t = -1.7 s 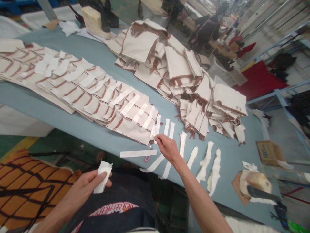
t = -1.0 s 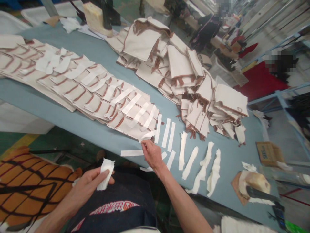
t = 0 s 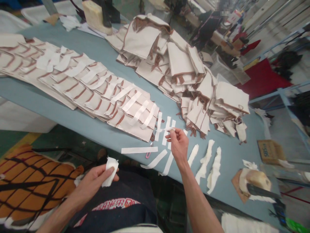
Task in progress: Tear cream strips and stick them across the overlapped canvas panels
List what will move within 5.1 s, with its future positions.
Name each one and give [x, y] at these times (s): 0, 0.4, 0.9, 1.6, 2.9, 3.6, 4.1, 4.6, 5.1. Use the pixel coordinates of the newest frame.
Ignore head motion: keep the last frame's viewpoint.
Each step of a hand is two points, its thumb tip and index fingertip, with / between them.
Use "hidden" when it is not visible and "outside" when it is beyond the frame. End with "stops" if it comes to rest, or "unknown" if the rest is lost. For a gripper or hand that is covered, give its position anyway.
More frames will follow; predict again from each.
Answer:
folded bunch of cream strips: [110, 172] [109, 170] [110, 167] [110, 166] [112, 168] [115, 165] [113, 162] [116, 160] [115, 171]
cream strip: [164, 130] [161, 120] [164, 113] [147, 136] [137, 139] stops
cream strip: hidden hidden hidden hidden hidden hidden hidden [131, 131] [152, 120]
left hand: [118, 168]/[116, 179] [116, 167]/[115, 178] [117, 164]/[116, 175] [118, 163]/[116, 174] [115, 160]/[122, 164] [117, 159]/[122, 162] [114, 159]/[117, 170] [118, 165]/[115, 182] [113, 173]/[109, 188]
right hand: [171, 130]/[170, 130] [172, 118]/[171, 119] [173, 115]/[173, 116] [153, 142]/[151, 143] [136, 162]/[136, 160] [121, 168]/[117, 167] [124, 158]/[121, 169] [142, 129]/[140, 133] [167, 100]/[166, 108]

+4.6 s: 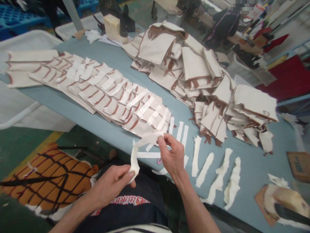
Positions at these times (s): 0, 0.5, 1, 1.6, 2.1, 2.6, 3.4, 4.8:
folded bunch of cream strips: [134, 166] [132, 175] [115, 183] [109, 173] [109, 168] [109, 168] [110, 172] [120, 178]
cream strip: [149, 138] [169, 128] [164, 128] [167, 121] [156, 131] [145, 138] [138, 145] [138, 145]
left hand: [137, 171]/[133, 187] [130, 178]/[126, 192] [118, 184]/[116, 198] [111, 175]/[112, 186] [111, 172]/[112, 183] [112, 169]/[114, 180] [112, 166]/[116, 170] [119, 165]/[126, 165]
right hand: [160, 138]/[157, 140] [186, 109]/[183, 116] [179, 109]/[174, 115] [173, 115]/[169, 120] [162, 124]/[159, 129] [149, 139]/[147, 141] [128, 161]/[134, 152] [129, 171]/[126, 175]

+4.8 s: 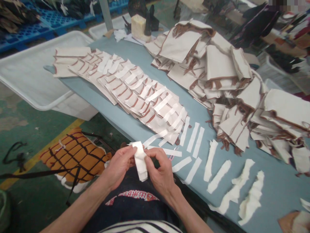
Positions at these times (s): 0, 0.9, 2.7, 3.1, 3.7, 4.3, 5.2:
folded bunch of cream strips: [140, 161] [141, 147] [109, 142] [109, 138] [110, 137] [113, 138] [119, 135]
cream strip: hidden [151, 136] [160, 91] [157, 95] [137, 121] [137, 123] [131, 119]
left hand: [142, 148]/[145, 151] [141, 152]/[147, 148] [108, 144]/[111, 149] [108, 140]/[111, 144] [111, 139]/[116, 139] [115, 137]/[118, 137] [122, 131]/[125, 131]
right hand: [147, 156]/[145, 159] [154, 140]/[152, 145] [177, 90]/[176, 97] [173, 99]/[172, 104] [154, 132]/[151, 134] [139, 131]/[133, 135] [140, 131]/[139, 132]

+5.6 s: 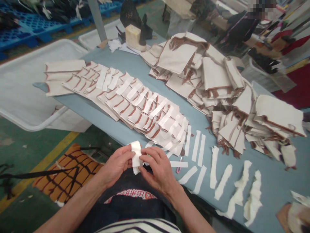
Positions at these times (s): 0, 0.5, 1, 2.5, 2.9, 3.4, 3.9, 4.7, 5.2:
folded bunch of cream strips: [136, 157] [137, 159] [135, 162] [121, 165] [120, 166] [117, 162] [118, 160] [116, 159] [125, 152]
cream strip: hidden hidden [143, 152] [151, 94] [146, 83] [151, 103] [143, 127] [129, 142] [129, 142]
left hand: [139, 154]/[143, 149] [140, 154]/[144, 153] [143, 161]/[144, 156] [120, 171]/[119, 178] [124, 163]/[125, 169] [124, 158]/[124, 162] [123, 158]/[124, 162] [120, 154]/[122, 156] [128, 145]/[132, 146]
right hand: [142, 165]/[138, 159] [142, 160]/[140, 162] [148, 151]/[145, 155] [183, 77]/[179, 88] [180, 76]/[178, 88] [172, 95]/[170, 104] [153, 126]/[152, 129] [132, 152]/[132, 148] [129, 158]/[127, 150]

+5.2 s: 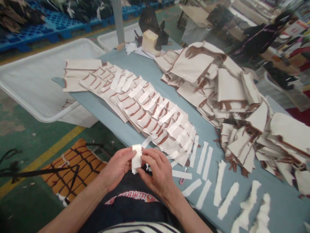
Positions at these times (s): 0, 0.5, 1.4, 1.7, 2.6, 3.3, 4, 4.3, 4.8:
folded bunch of cream strips: [137, 159] [141, 162] [134, 177] [126, 169] [116, 168] [116, 163] [115, 163] [125, 158] [133, 157]
cream strip: hidden hidden [187, 138] [200, 126] [161, 109] [137, 133] stops
left hand: [141, 153]/[144, 153] [141, 152]/[144, 158] [134, 179]/[134, 187] [125, 172]/[125, 178] [117, 169]/[118, 175] [118, 163]/[119, 168] [119, 158]/[121, 157] [128, 154]/[132, 151] [139, 156]/[141, 154]
right hand: [140, 166]/[139, 158] [147, 159]/[145, 162] [209, 125]/[204, 131] [234, 106]/[227, 109] [168, 98]/[168, 106] [137, 132]/[137, 135] [134, 147]/[133, 144] [138, 158]/[136, 152] [137, 163]/[135, 160]

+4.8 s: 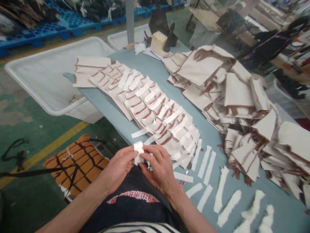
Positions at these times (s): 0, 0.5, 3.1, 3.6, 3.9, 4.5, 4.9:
folded bunch of cream strips: [139, 153] [139, 155] [120, 168] [107, 161] [107, 159] [108, 156] [106, 154]
cream strip: hidden hidden [160, 98] [149, 94] [148, 95] [137, 110] [126, 118]
left hand: [145, 152]/[147, 151] [146, 154]/[147, 153] [119, 170]/[122, 177] [110, 163]/[114, 165] [109, 161]/[113, 162] [109, 159]/[114, 160] [108, 158]/[114, 160]
right hand: [142, 159]/[141, 156] [142, 163]/[141, 158] [175, 75]/[172, 84] [160, 80]/[158, 85] [156, 87]/[155, 90] [140, 106]/[140, 108] [122, 126]/[124, 121]

